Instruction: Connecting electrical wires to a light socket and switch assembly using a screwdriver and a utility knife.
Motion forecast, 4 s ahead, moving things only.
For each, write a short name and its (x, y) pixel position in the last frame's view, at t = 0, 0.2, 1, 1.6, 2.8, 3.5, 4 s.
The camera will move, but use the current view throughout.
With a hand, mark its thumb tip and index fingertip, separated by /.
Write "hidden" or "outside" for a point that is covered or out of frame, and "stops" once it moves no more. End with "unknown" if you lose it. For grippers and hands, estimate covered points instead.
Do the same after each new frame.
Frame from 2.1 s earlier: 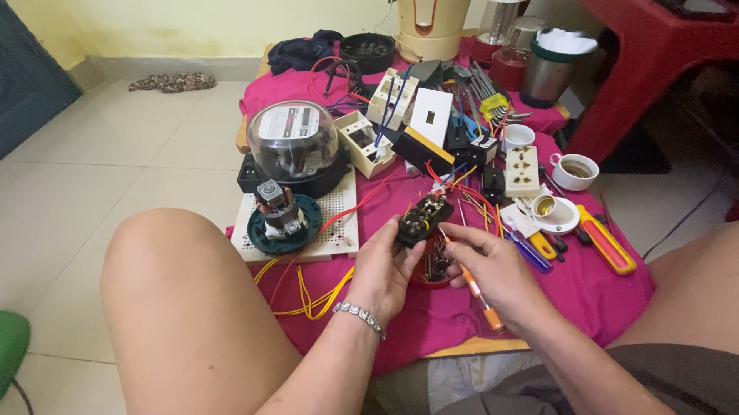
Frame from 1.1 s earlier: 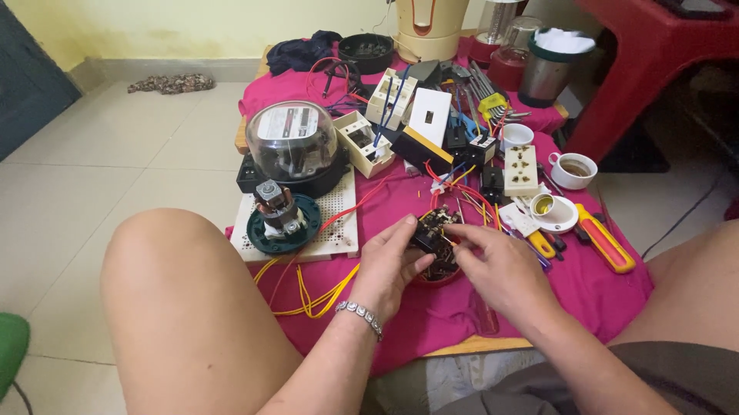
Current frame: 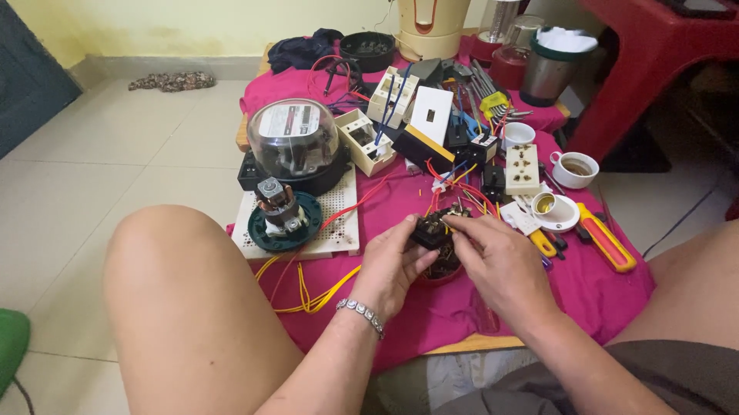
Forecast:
orange tester screwdriver: hidden hidden hidden hidden (454, 233) (470, 276) (469, 276)
left hand: (413, 216)/(421, 221) (414, 218)/(420, 216) (405, 218)/(412, 214) (408, 219)/(411, 214) (412, 216)/(413, 210) stops

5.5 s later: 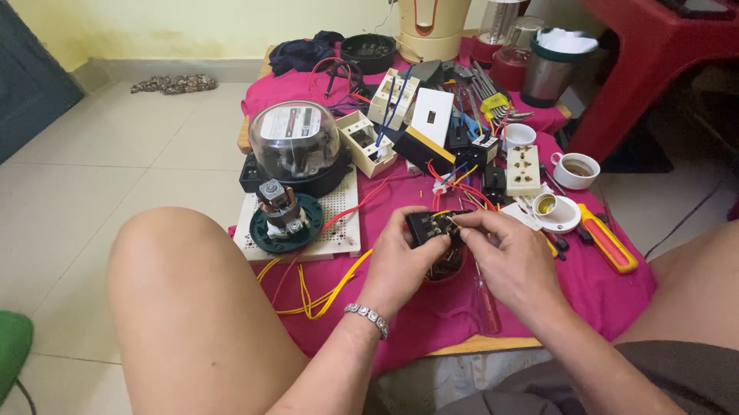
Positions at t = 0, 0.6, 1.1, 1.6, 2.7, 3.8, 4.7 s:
black switch and socket panel: (438, 227) (421, 212) (417, 210) (418, 211) (424, 211) (422, 213) (432, 218)
orange tester screwdriver: (458, 227) (455, 228) (504, 242) hidden (501, 233) stops
long yellow wire: (324, 299) (323, 293) (322, 288) (323, 285) (331, 282) stops
left hand: (453, 241)/(430, 209) (427, 227)/(400, 205) (421, 231)/(395, 200) (423, 234)/(401, 197) (423, 238)/(405, 195) (422, 237)/(403, 197) (422, 244)/(412, 204)
right hand: (466, 237)/(454, 226) (465, 237)/(453, 223) (505, 242)/(504, 220) (471, 226)/(466, 216) (442, 245)/(438, 263) (444, 247)/(442, 251) (449, 247)/(437, 254)

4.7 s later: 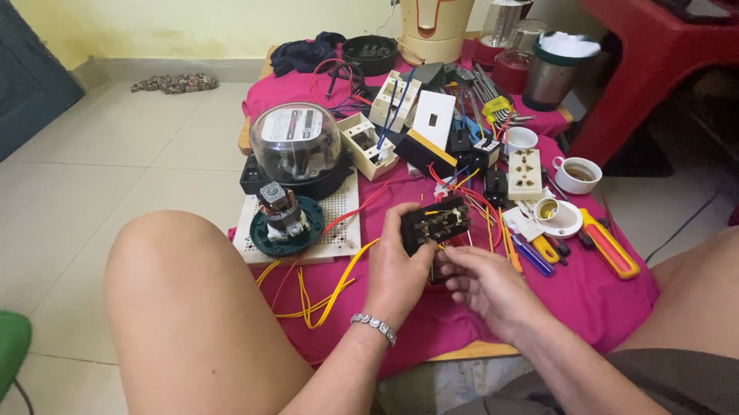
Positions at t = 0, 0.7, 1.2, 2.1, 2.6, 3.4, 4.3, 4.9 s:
black switch and socket panel: (435, 224) (435, 222) (426, 221) (445, 233) (444, 231) (454, 218) (474, 210) (473, 210)
long yellow wire: (337, 288) (337, 289) (334, 293) (343, 290) (345, 290) (341, 290) (350, 296) (373, 275)
left hand: (425, 249)/(416, 209) (425, 246)/(414, 206) (428, 244)/(407, 207) (438, 259)/(437, 214) (439, 257)/(434, 213) (461, 239)/(437, 203) (356, 181)/(360, 172) (378, 208)/(373, 201)
right hand: (452, 253)/(440, 260) (453, 250)/(442, 255) (448, 245)/(438, 258) (472, 234)/(470, 233) (474, 229)/(476, 216) (480, 216)/(469, 231) (501, 206)/(491, 223) (501, 205)/(492, 222)

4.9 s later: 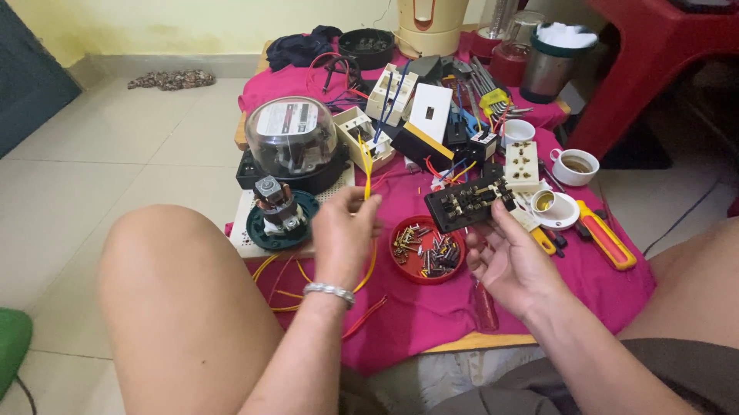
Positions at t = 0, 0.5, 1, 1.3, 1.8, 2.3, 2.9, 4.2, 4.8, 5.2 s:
black switch and socket panel: (470, 202) (465, 204) (443, 225) (409, 215) (381, 201) (371, 192) stops
long red-handled screwdriver: (480, 288) (480, 288) (480, 288) (480, 288) (479, 275) (495, 263) (466, 271) (460, 272) stops
long yellow wire: (368, 267) (378, 219) (371, 285) stops
left hand: (375, 200)/(369, 193) (385, 231)/(386, 227) (418, 206)/(423, 220) (396, 204)/(396, 213) (354, 193)/(368, 201) (357, 200)/(361, 197) stops
right hand: (498, 197)/(488, 214) (492, 200)/(485, 218) (463, 216)/(460, 231) (480, 228)/(484, 231) (468, 289)/(485, 277) (499, 276)/(489, 265) (462, 288)/(450, 269) (459, 286)/(447, 269) (456, 284)/(457, 287) (453, 294)/(462, 283)

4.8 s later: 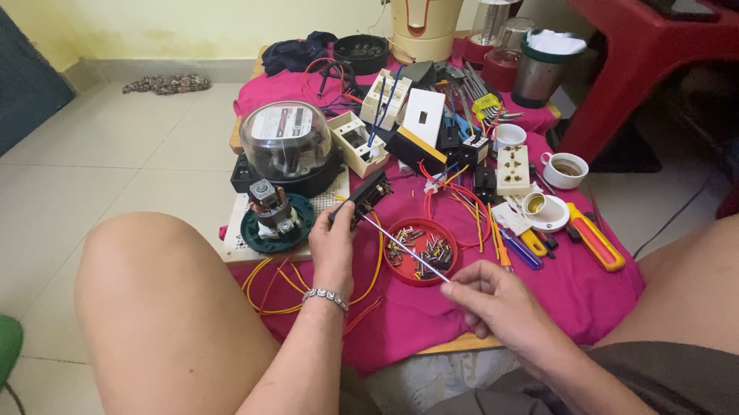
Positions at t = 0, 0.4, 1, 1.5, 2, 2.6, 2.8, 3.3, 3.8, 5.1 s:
left hand: (347, 206)/(354, 205) (346, 206)/(353, 206) (347, 206)/(354, 205) (346, 206)/(354, 207) (348, 206)/(355, 206) (346, 205)/(354, 207) (346, 205)/(353, 206) (345, 204)/(351, 205) (325, 203)/(344, 207) (340, 202)/(349, 199)
right hand: (449, 289)/(450, 292) (446, 299)/(456, 287) (456, 281)/(453, 305) (460, 275)/(449, 305) (459, 278)/(442, 312) (452, 284)/(438, 275) (453, 283)/(436, 278) (452, 281)/(436, 276) (455, 292)/(446, 274) (451, 285)/(439, 276)

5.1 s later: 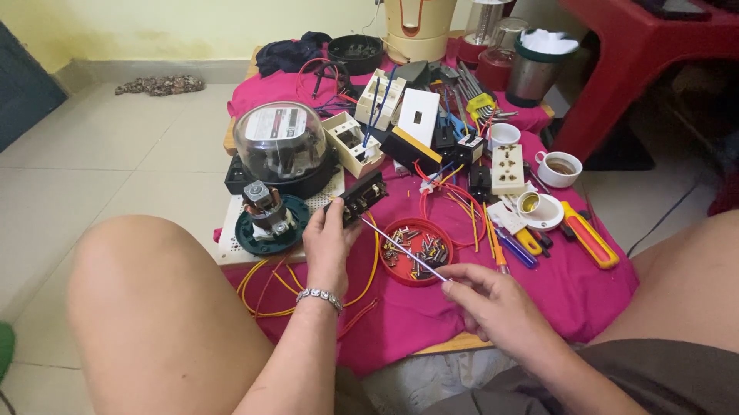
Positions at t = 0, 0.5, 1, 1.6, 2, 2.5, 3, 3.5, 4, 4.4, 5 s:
long red-handled screwdriver: (442, 278) (445, 281) (443, 284) (441, 281) (442, 281) (442, 280) (438, 281) (438, 280) (483, 267) (489, 263) (464, 281)
left hand: (336, 204)/(345, 201) (335, 204)/(345, 200) (336, 204)/(346, 200) (335, 203)/(346, 201) (335, 203)/(348, 201) (335, 202)/(345, 199) (336, 202)/(346, 199) (331, 201)/(346, 206) (326, 199)/(343, 200) (336, 202)/(350, 201) (350, 209)/(350, 194)
right hand: (448, 286)/(436, 277) (446, 292)/(450, 288) (446, 298)/(448, 296) (454, 284)/(449, 305) (449, 290)/(448, 296) (449, 291)/(447, 291) (450, 287)/(433, 283) (452, 287)/(433, 284) (483, 280)/(482, 264) (485, 290)/(487, 246) (462, 327)/(464, 287)

